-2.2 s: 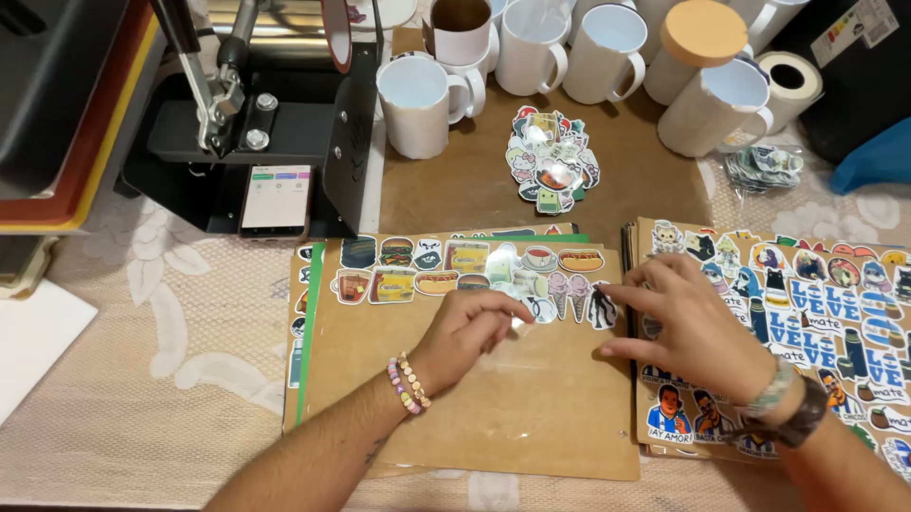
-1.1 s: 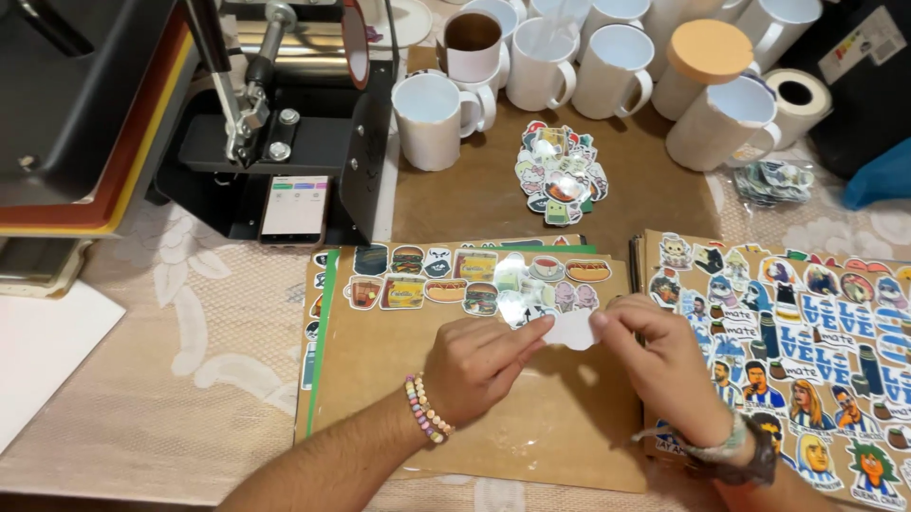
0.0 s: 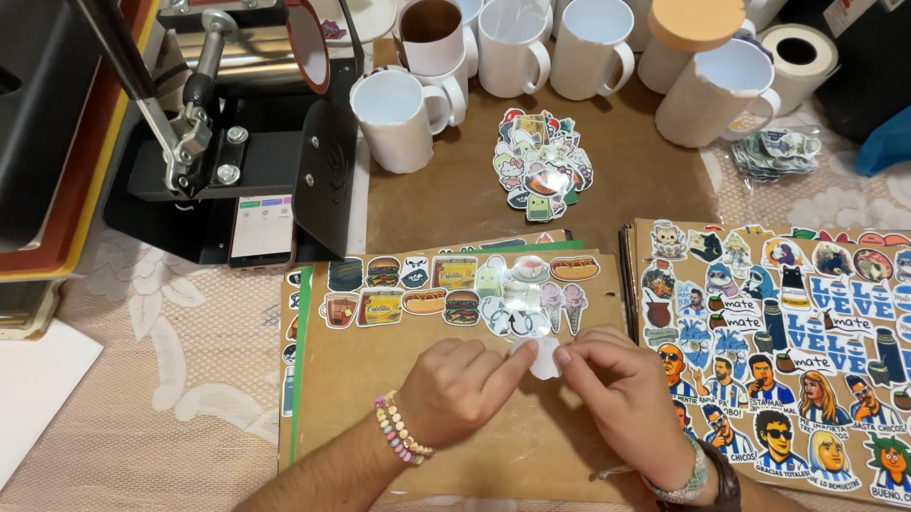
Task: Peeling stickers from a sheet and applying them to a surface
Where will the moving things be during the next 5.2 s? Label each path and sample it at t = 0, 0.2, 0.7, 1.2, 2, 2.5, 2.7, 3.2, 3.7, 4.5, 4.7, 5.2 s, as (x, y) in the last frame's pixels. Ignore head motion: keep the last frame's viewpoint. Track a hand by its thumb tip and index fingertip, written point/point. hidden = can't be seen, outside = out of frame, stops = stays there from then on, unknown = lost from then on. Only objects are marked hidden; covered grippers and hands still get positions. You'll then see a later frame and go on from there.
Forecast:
black and white figure sticker: (542, 357) (539, 358) (538, 354) (572, 231) (540, 183) (540, 183) (540, 183) (540, 183) (540, 183) (540, 183) (540, 183) hidden
pink ice cream cone sticker: (552, 303) (552, 303) (552, 303) (552, 303) (552, 303) (549, 294) (562, 272) (565, 223) (542, 167) stops
pink ice cream cone sticker: (574, 303) (574, 303) (574, 303) (574, 303) (574, 303) (574, 303) (574, 303) (574, 303) (574, 303) (597, 265) (552, 318) (524, 334)
left hand: (510, 359)/(533, 345) (521, 374)/(528, 356) (491, 331)/(495, 327) (490, 315)/(476, 329) (494, 324)/(516, 324) (503, 359)/(532, 351) (500, 357)/(528, 356) (501, 333)/(511, 328) (509, 345)/(517, 339) (510, 343)/(511, 349) (511, 347)/(516, 331) (514, 337)/(511, 329)
right hand: (557, 355)/(556, 372) (551, 357)/(554, 375) (564, 348)/(566, 369) (563, 233)/(596, 245) (552, 349)/(555, 298) (554, 310)/(563, 305) (576, 262)/(589, 263) (578, 213)/(578, 215) (573, 357)/(576, 315) (630, 250)/(631, 272) (591, 306)/(586, 311) (542, 330)/(542, 337)

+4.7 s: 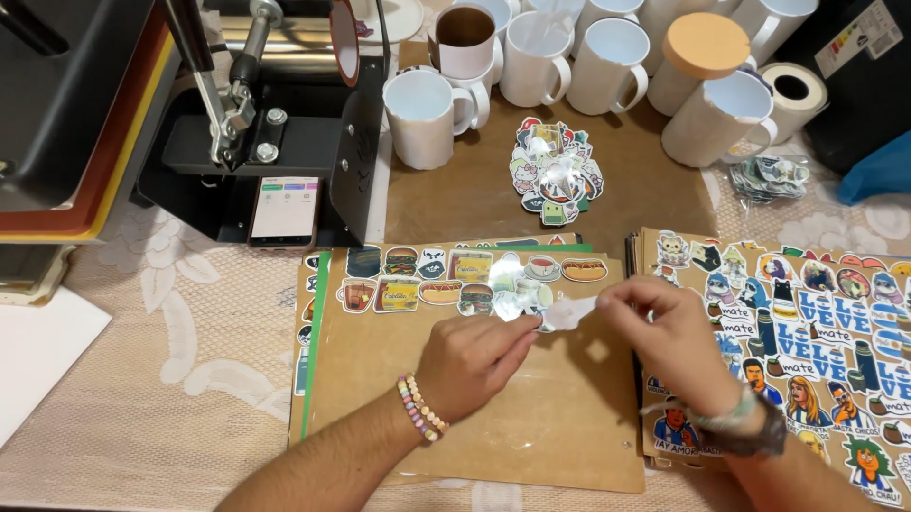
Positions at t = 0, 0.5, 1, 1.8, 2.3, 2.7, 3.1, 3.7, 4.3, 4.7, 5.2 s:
pink ice cream cone sticker: (569, 311) (544, 324) (541, 321) (544, 315) (600, 272) (564, 162) stops
left hand: (530, 336)/(536, 321) (533, 328)/(530, 319) (520, 330)/(516, 331) (513, 322)/(512, 318) (509, 305)/(477, 308) (484, 288)/(505, 289) (506, 285)/(516, 296) (513, 300)/(522, 299) (472, 262)/(513, 280) (499, 279)/(505, 277) (483, 274)/(500, 297)
right hand: (603, 304)/(598, 309) (558, 323)/(557, 330) (560, 325)/(562, 336) (570, 322)/(570, 336) (617, 283)/(626, 289) (565, 184)/(569, 176) (565, 298)/(561, 289) (550, 292)/(566, 286) (508, 318)/(505, 310) (523, 302)/(509, 290) (541, 342)/(545, 307)

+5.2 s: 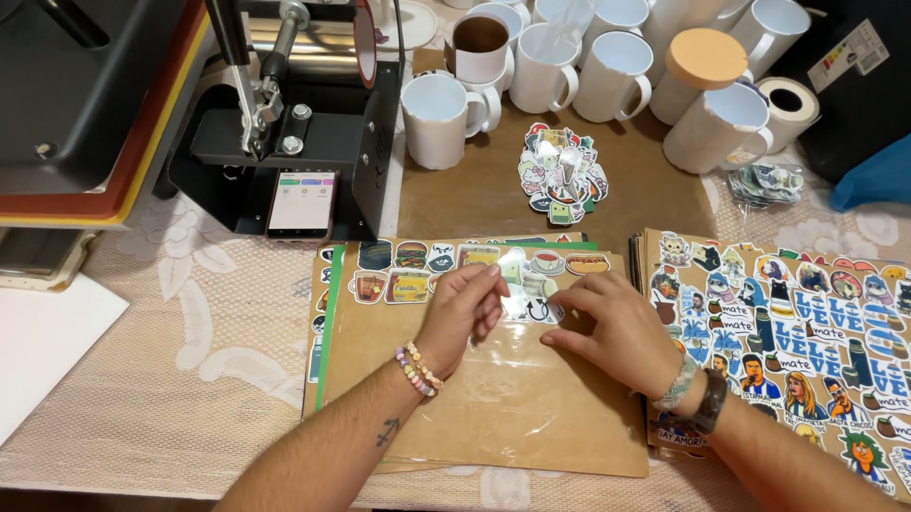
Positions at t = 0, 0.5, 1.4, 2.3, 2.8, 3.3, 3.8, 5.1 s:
round black and white sticker: (542, 309) (540, 306) (577, 324) (570, 351) (582, 326) (583, 185) (591, 185) (591, 185)
round black and white sticker: (517, 307) (517, 307) (517, 307) (517, 307) (517, 307) (517, 307) (517, 307) (542, 303)
left hand: (494, 271)/(510, 293) (507, 283)/(520, 271) (528, 299)/(533, 295) (557, 355)/(561, 347) (493, 297)/(514, 301) (474, 272)/(488, 273) (455, 252)/(470, 287) (532, 309)/(537, 297)
right hand: (548, 338)/(553, 305) (536, 320)/(532, 303) (587, 334)/(590, 336) (592, 360)/(585, 358) (607, 331)/(599, 331) (570, 206)/(586, 174) (512, 329)/(512, 293) (548, 295)/(544, 309)

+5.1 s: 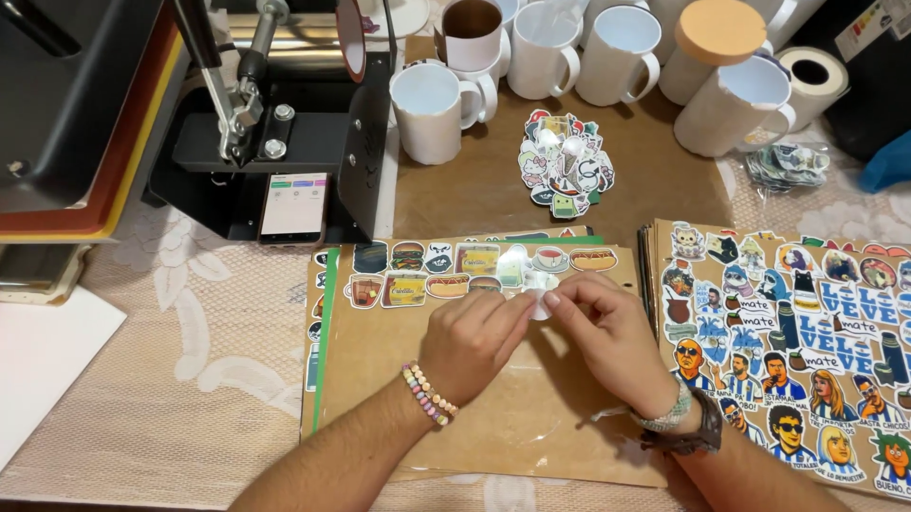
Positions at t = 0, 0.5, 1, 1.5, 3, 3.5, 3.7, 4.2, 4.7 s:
round black and white sticker: (539, 303) (535, 294) (573, 165) stops
pale green cup sticker: (537, 285) (537, 285) (537, 285) (537, 285) (552, 300) (541, 311) (543, 310) (543, 302) (539, 311)
left hand: (529, 310)/(534, 296) (493, 284)/(496, 282) (491, 271)/(487, 283) (489, 271)/(504, 273) (525, 318)/(536, 288) (526, 320)/(528, 313) (535, 323)/(524, 317) (537, 320)/(530, 312) (516, 315)/(509, 315)
right hand: (546, 295)/(542, 309) (553, 295)/(553, 312) (582, 168)/(588, 170) (532, 313)/(529, 271) (563, 291)/(558, 305) (544, 305)/(539, 319) (554, 301)/(547, 315) (554, 314)/(542, 313) (551, 319)/(545, 323)

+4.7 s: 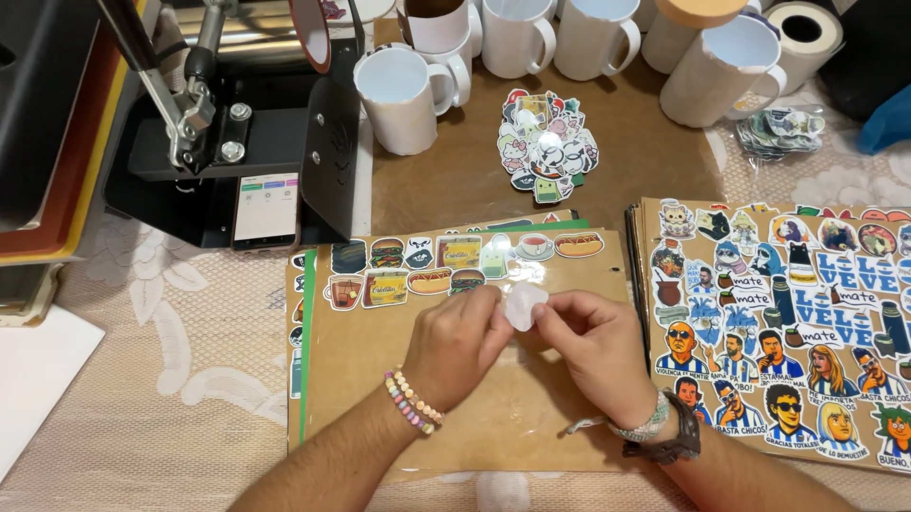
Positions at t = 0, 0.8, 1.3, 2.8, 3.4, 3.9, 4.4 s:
left hand: (500, 310)/(492, 310) (505, 314)/(516, 297) (514, 310)/(513, 306) (507, 305)/(504, 305) (512, 312)/(514, 323) (500, 309)/(511, 292) (501, 310)/(504, 304)

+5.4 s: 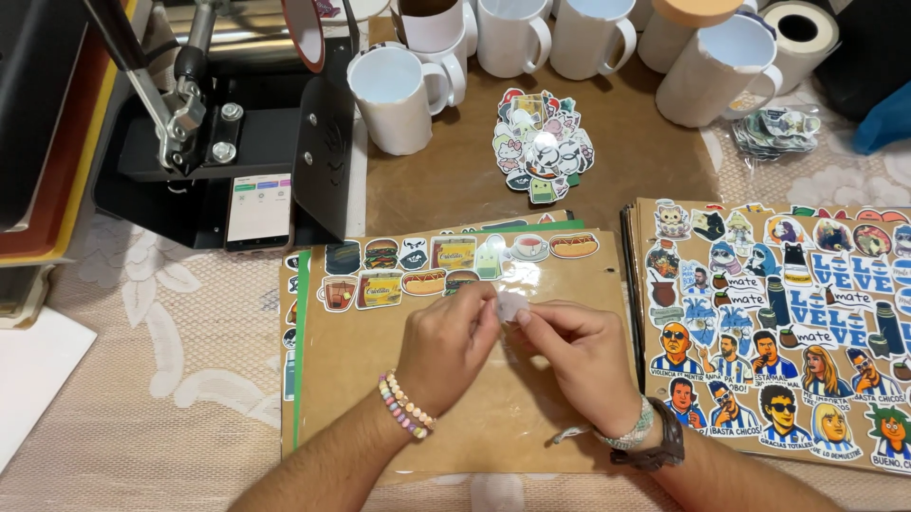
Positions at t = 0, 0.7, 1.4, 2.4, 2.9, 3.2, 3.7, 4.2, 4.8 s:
pale green cup sticker: (511, 306) (514, 307) (518, 304) (550, 279) (538, 156) (528, 156) stops
hamburger sticker: (461, 280) (461, 280) (461, 280) (461, 280) (461, 280) (461, 280) (461, 280) (468, 266) (474, 294)
left hand: (491, 306)/(492, 299) (501, 311)/(495, 316) (510, 315)/(504, 297) (444, 258)/(435, 285) (418, 252)/(424, 223) (387, 221)/(429, 240) (440, 370)/(418, 262) (437, 370)/(417, 268) (432, 311)/(454, 290)
right hand: (519, 319)/(510, 314) (524, 322)/(513, 317) (526, 321)/(513, 317) (567, 299)/(548, 269) (563, 168)/(560, 120) (456, 339)/(451, 284) (450, 323)/(458, 286) (464, 271)/(480, 270) (489, 290)/(479, 306)

